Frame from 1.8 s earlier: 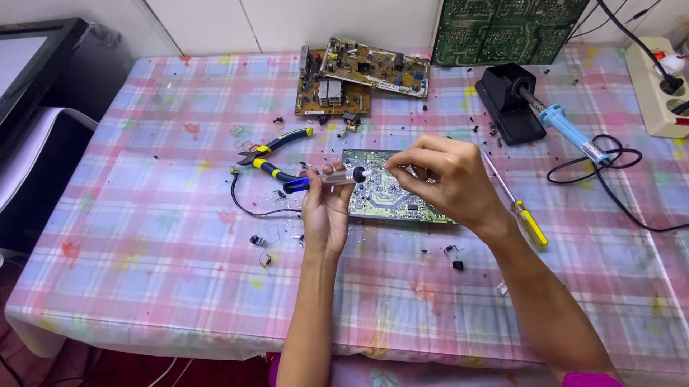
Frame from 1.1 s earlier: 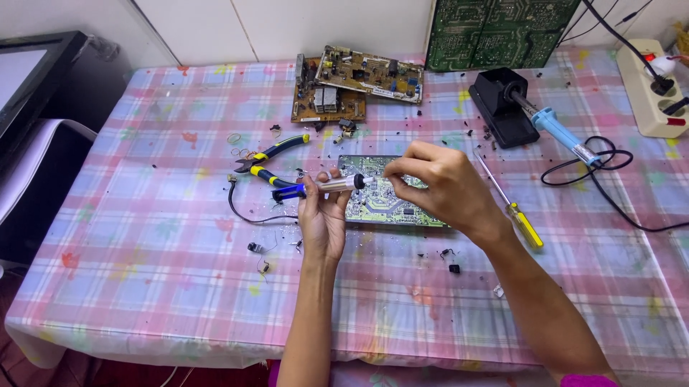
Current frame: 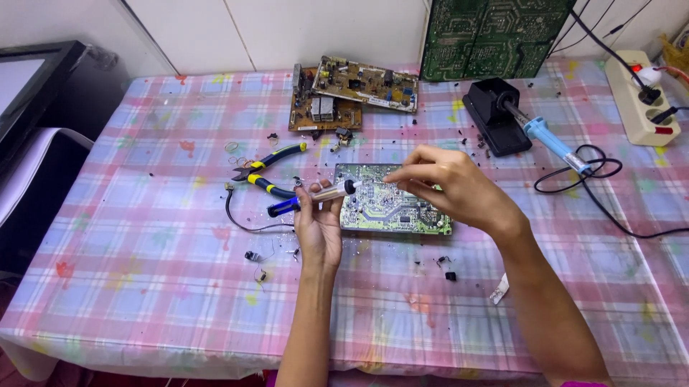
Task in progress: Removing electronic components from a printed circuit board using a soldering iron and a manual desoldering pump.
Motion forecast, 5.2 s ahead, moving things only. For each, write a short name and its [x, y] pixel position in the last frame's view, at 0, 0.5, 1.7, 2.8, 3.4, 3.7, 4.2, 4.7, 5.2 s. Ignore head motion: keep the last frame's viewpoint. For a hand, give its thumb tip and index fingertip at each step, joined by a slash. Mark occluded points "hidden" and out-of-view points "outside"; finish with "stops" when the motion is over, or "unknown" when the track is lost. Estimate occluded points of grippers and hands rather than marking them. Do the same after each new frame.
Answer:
blue and silver desoldering pump: [312, 199] [313, 201] [327, 198] [320, 200] [328, 202] [317, 200] [320, 202] [321, 201] [326, 204]
small coil of copper wire: [441, 220] [435, 214] hidden [433, 230] [445, 226] [453, 228] [454, 237] [441, 227] [429, 220]
left hand: [298, 192]/[309, 190] [299, 193]/[308, 193] [319, 192]/[323, 191] [315, 194]/[316, 195] [323, 194]/[323, 196] [311, 193]/[311, 194] [316, 194]/[314, 196] [316, 194]/[318, 197] [317, 197]/[322, 200]
right hand: [397, 185]/[394, 184] [397, 187]/[395, 187] [387, 186]/[391, 182] [384, 187]/[379, 186] [398, 187]/[396, 187] [402, 182]/[400, 183] [404, 178]/[402, 178] [388, 181]/[387, 184] [385, 183]/[383, 184]

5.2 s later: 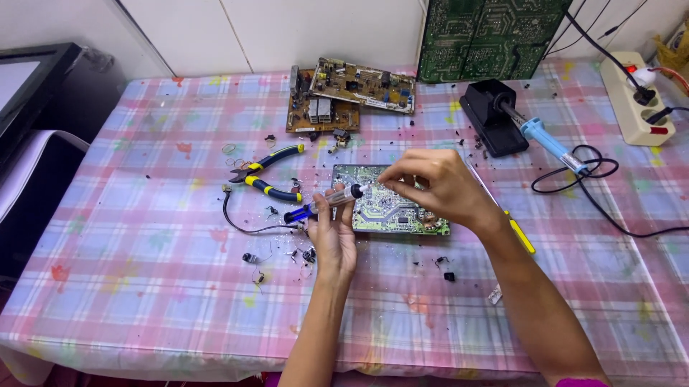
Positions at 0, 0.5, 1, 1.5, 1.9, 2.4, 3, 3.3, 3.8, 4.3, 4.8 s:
left hand: [315, 197]/[320, 200] [316, 195]/[316, 197] [325, 196]/[323, 197] [316, 196]/[305, 198] [315, 197]/[301, 199] [311, 193]/[311, 197] [310, 191]/[303, 196] [315, 195]/[312, 199] [311, 197]/[310, 200] [310, 197]/[304, 200] [306, 196]/[304, 202]
right hand: [384, 182]/[382, 184] [391, 187]/[390, 187] [382, 193]/[377, 189] [382, 187]/[387, 187] [383, 188]/[385, 187] [379, 189]/[377, 192] [375, 189]/[373, 186] [378, 182]/[374, 187] [376, 194]/[374, 193] [377, 186]/[375, 182] [374, 191]/[368, 190]

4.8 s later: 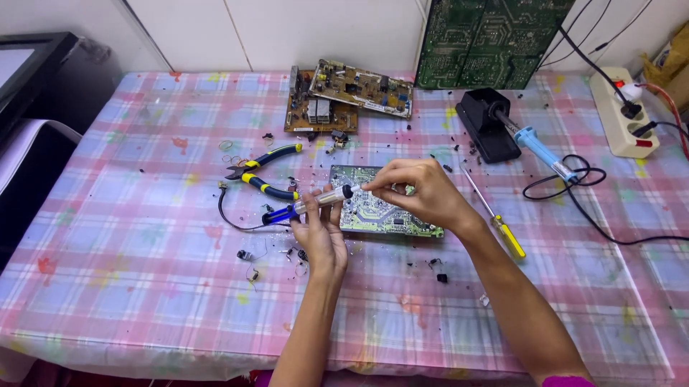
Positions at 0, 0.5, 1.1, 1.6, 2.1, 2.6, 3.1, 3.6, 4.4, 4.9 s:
blue and silver desoldering pump: [308, 205] [308, 205] [308, 206] [314, 206] [305, 205] [289, 206] [279, 212] [305, 200] [308, 217] [293, 229]
light blue soldering iron: [536, 146] [536, 146] [536, 146] [536, 146] [536, 146] [536, 146] [536, 146] [541, 148] [516, 170] [526, 166]
left hand: [304, 195]/[301, 201] [309, 195]/[299, 201] [311, 196]/[300, 204] [312, 197]/[307, 202] [302, 197]/[296, 201] [295, 197]/[279, 204] [308, 194]/[285, 195] [312, 195]/[306, 185] [299, 229]/[320, 223] [294, 224]/[287, 227]
right hand: [373, 192]/[366, 190] [374, 187]/[371, 185] [375, 185]/[369, 188] [381, 191]/[381, 190] [380, 181]/[380, 179] [383, 182]/[378, 179] [492, 201]/[494, 186] [540, 155]/[571, 148] [546, 163]/[538, 166] [549, 160]/[539, 161]

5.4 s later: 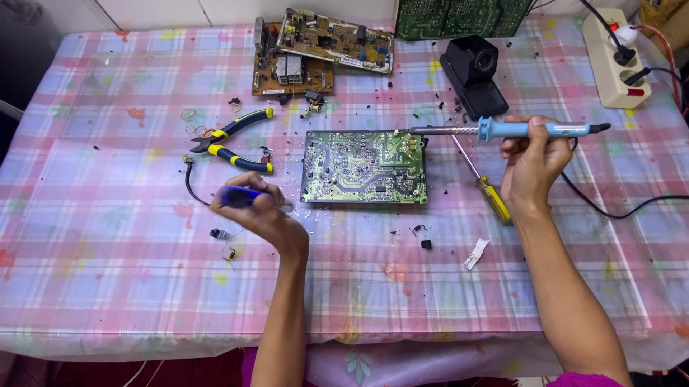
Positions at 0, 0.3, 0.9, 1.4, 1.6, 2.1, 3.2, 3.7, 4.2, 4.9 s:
blue and silver desoldering pump: [253, 199] [326, 182] [337, 178] [335, 176] [335, 177] [335, 177] [334, 183] [340, 181] [337, 174] [339, 175]
light blue soldering iron: [508, 130] [487, 134] [471, 138] [420, 71] [413, 75] [409, 71] [392, 64] [458, 105] [488, 134] [463, 139]
left hand: [263, 193]/[243, 189] [345, 172]/[333, 176] [357, 174]/[347, 171] [351, 175]/[344, 170] [354, 176]/[343, 171] [354, 177]/[345, 170] [355, 181]/[347, 178] [360, 178]/[351, 175] stops
right hand: [534, 119]/[524, 124] [504, 120]/[501, 125] [491, 124]/[481, 131] [415, 71]/[418, 71] [411, 75]/[410, 77] [405, 82]/[402, 75] [382, 68]/[392, 64] [451, 97]/[453, 97] [499, 121]/[492, 126] [471, 126]/[467, 130]

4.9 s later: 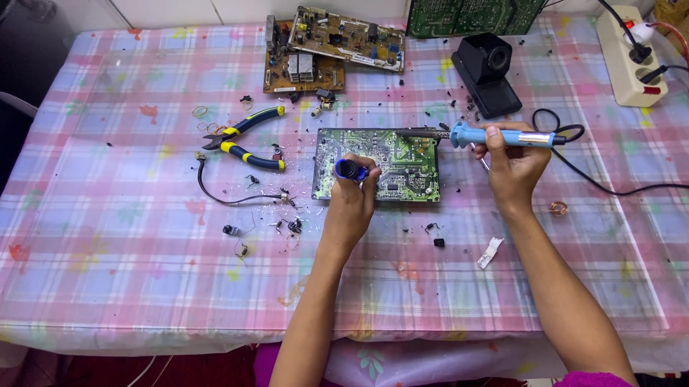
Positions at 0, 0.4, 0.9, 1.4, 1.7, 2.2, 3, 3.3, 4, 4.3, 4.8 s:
blue and silver desoldering pump: [354, 171] [355, 172] [352, 173] [352, 177] [353, 175] [355, 172] [353, 173] [347, 171] [301, 177] [306, 182] [267, 173]
light blue soldering iron: [482, 135] [468, 108] [424, 52] [423, 45] [416, 49] [549, 108] [575, 82] [562, 105] [527, 114] stops
left hand: [374, 171]/[364, 167] [375, 171]/[364, 167] [373, 174]/[364, 168] [374, 176]/[366, 171] [376, 174]/[366, 169] [379, 171]/[370, 168] [376, 169]/[364, 167] [369, 165]/[358, 162] [270, 162]/[288, 160] [287, 163]/[296, 157] [268, 157]/[263, 158]
right hand: [489, 122]/[485, 127] [463, 96]/[465, 100] [414, 56]/[416, 61] [407, 56]/[416, 59] [404, 54]/[410, 59] [550, 100]/[545, 105] [582, 76]/[578, 76] [562, 99]/[561, 99] [481, 155]/[480, 143] [480, 148]/[490, 144] [411, 145]/[404, 145]

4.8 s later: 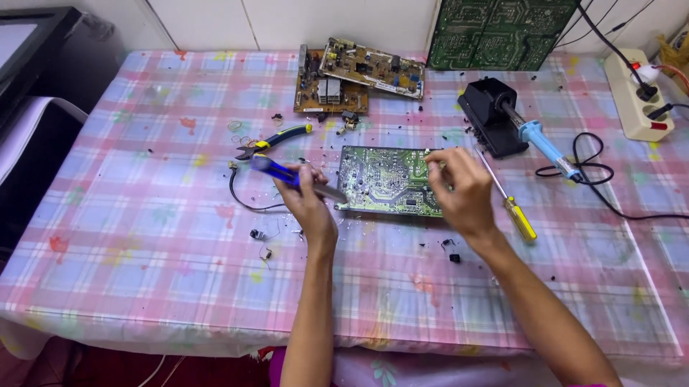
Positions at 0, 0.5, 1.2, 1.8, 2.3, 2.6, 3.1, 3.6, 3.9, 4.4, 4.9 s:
blue and silver desoldering pump: [299, 181] [308, 202] [310, 194] [322, 196] stops
left hand: [303, 166]/[297, 167] [280, 190]/[304, 188] [275, 185]/[289, 188] [290, 182]/[304, 189] stops
right hand: [433, 161]/[427, 162] [443, 170]/[436, 166] [417, 192]/[413, 189] [416, 195]/[411, 192] [417, 195]/[412, 192] [415, 195]/[410, 194] [410, 198]/[405, 198] [395, 212]/[395, 190] [401, 202]/[394, 197] [400, 205]/[396, 203] [400, 208]/[399, 190]

